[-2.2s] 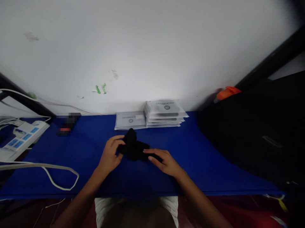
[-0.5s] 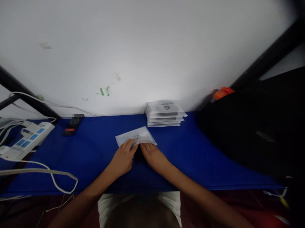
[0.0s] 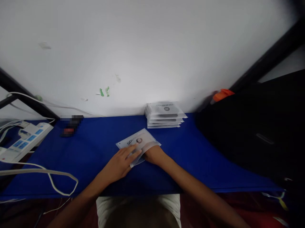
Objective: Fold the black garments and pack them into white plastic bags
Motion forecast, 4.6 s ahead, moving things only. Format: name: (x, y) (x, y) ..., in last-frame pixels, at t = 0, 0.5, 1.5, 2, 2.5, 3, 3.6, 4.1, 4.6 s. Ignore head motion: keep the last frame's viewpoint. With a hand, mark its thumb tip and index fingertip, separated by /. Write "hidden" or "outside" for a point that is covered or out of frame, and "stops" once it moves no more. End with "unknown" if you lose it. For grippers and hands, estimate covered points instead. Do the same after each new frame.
white Rockbros plastic bag: (138, 145) (135, 145) (134, 148) (157, 115) (165, 107) (168, 106) stops
left hand: (132, 162)/(142, 153) (129, 161)/(134, 162) (124, 159)/(126, 162) (119, 157)/(119, 156) (131, 162)/(133, 159) (138, 145)/(138, 135) (138, 144)/(137, 132) stops
right hand: (136, 151)/(134, 145) (140, 157)/(134, 150) (151, 151)/(146, 141) (172, 124)/(161, 110) (169, 116)/(166, 104) (144, 143)/(139, 137) stops

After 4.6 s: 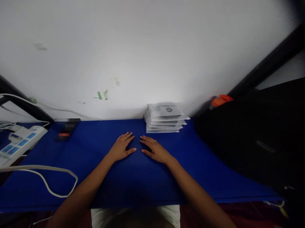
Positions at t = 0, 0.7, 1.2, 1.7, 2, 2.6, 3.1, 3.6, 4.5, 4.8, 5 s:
white Rockbros plastic bag: (168, 110) (168, 110) (168, 110) (168, 110) (168, 110) (167, 110) (128, 147) (122, 156) stops
right hand: (142, 151)/(138, 141) (142, 151)/(139, 141) (142, 151)/(138, 141) (144, 150)/(140, 142) (173, 127)/(169, 117) (172, 120)/(168, 112) (138, 153)/(130, 151) (140, 153)/(134, 150) (143, 148)/(144, 150) (134, 158)/(136, 158) (125, 167)/(128, 168)

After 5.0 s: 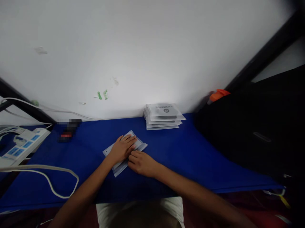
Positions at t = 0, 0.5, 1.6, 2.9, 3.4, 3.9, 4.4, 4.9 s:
black fabric garment: hidden hidden hidden hidden (146, 170) (148, 161) (129, 160) (125, 158)
white Rockbros plastic bag: (124, 153) (124, 152) (126, 155) (124, 150) (128, 134) (125, 125) stops
left hand: (135, 146)/(138, 140) (134, 145)/(138, 140) (135, 144)/(135, 137) (124, 155)/(131, 141) (127, 141)/(129, 134) (153, 172)/(149, 146) (108, 160)/(116, 145) (96, 150)/(95, 140)
right hand: (128, 164)/(131, 165) (119, 170)/(122, 172) (129, 172)/(135, 175) (126, 155)/(125, 156) (153, 165)/(142, 162) (152, 162)/(146, 150) (150, 160)/(143, 156) (160, 159)/(148, 154)

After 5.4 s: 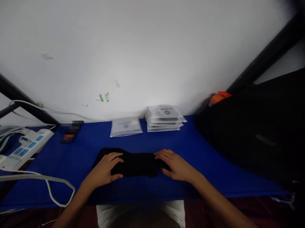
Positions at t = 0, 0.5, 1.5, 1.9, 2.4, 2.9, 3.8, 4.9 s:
black fabric garment: (135, 163) (136, 158) (140, 167) stops
white Rockbros plastic bag: (166, 113) (166, 113) (166, 113) (164, 113) (138, 150) (132, 149) (144, 149) (141, 152)
left hand: (120, 175)/(123, 163) (118, 145)/(119, 141) (122, 168)/(123, 163) (123, 172)/(119, 151) (125, 158)/(131, 158) (148, 158)/(151, 157) (133, 159)/(132, 153) (136, 161)/(147, 152)
right hand: (162, 169)/(155, 160) (159, 140)/(155, 136) (166, 133)/(164, 125) (171, 120)/(167, 114) (148, 156)/(141, 152) (156, 156)/(150, 156) (169, 155)/(165, 155) (150, 180)/(143, 175)

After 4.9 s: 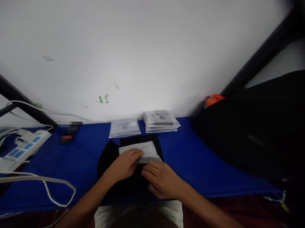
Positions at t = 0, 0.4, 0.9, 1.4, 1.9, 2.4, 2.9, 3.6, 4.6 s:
white Rockbros plastic bag: (140, 153) (131, 125) (126, 126) stops
black fabric garment: (144, 166) (149, 168) (149, 159) (143, 153) (138, 153) (138, 154) (140, 154) (139, 158) (143, 172)
white Rockbros plastic bag: (162, 118) (162, 118) (162, 118) (162, 118) (162, 118) (162, 118) (162, 118) (162, 118) (149, 132)
left hand: (134, 161)/(145, 152) (121, 132)/(130, 124) (126, 134)/(125, 126) (132, 158)/(135, 140) (111, 154)/(116, 146) (127, 162)/(131, 155) (124, 138)/(125, 134) (116, 183)/(119, 175) (123, 173)/(113, 152)
right hand: (148, 180)/(141, 175) (158, 178)/(145, 172) (164, 167)/(146, 163) (160, 159)/(148, 154) (169, 154)/(157, 153) (161, 162)/(155, 150) (158, 136)/(155, 131) (163, 180)/(160, 173) (158, 135)/(150, 130)

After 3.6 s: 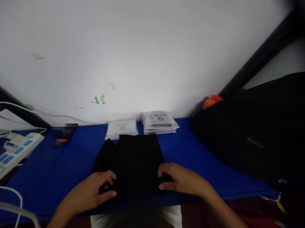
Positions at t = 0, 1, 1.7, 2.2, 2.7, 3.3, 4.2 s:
black fabric garment: (136, 168) (140, 183) stops
white Rockbros plastic bag: (160, 119) (147, 134) (131, 156) (139, 151) (139, 158) (138, 152) (126, 125)
black fabric garment: hidden hidden hidden hidden hidden (134, 162) (146, 166)
left hand: (113, 189)/(116, 181) (120, 178)/(110, 155) (139, 167)/(141, 164) (132, 163)/(137, 163) (128, 176)/(124, 176) (129, 157)/(131, 157) (120, 131)/(124, 126)
right hand: (161, 184)/(159, 178) (156, 137)/(148, 132) (156, 162)/(150, 162) (162, 156)/(154, 157) (166, 162)/(158, 164) (139, 161)/(131, 151) (157, 173)/(143, 168)

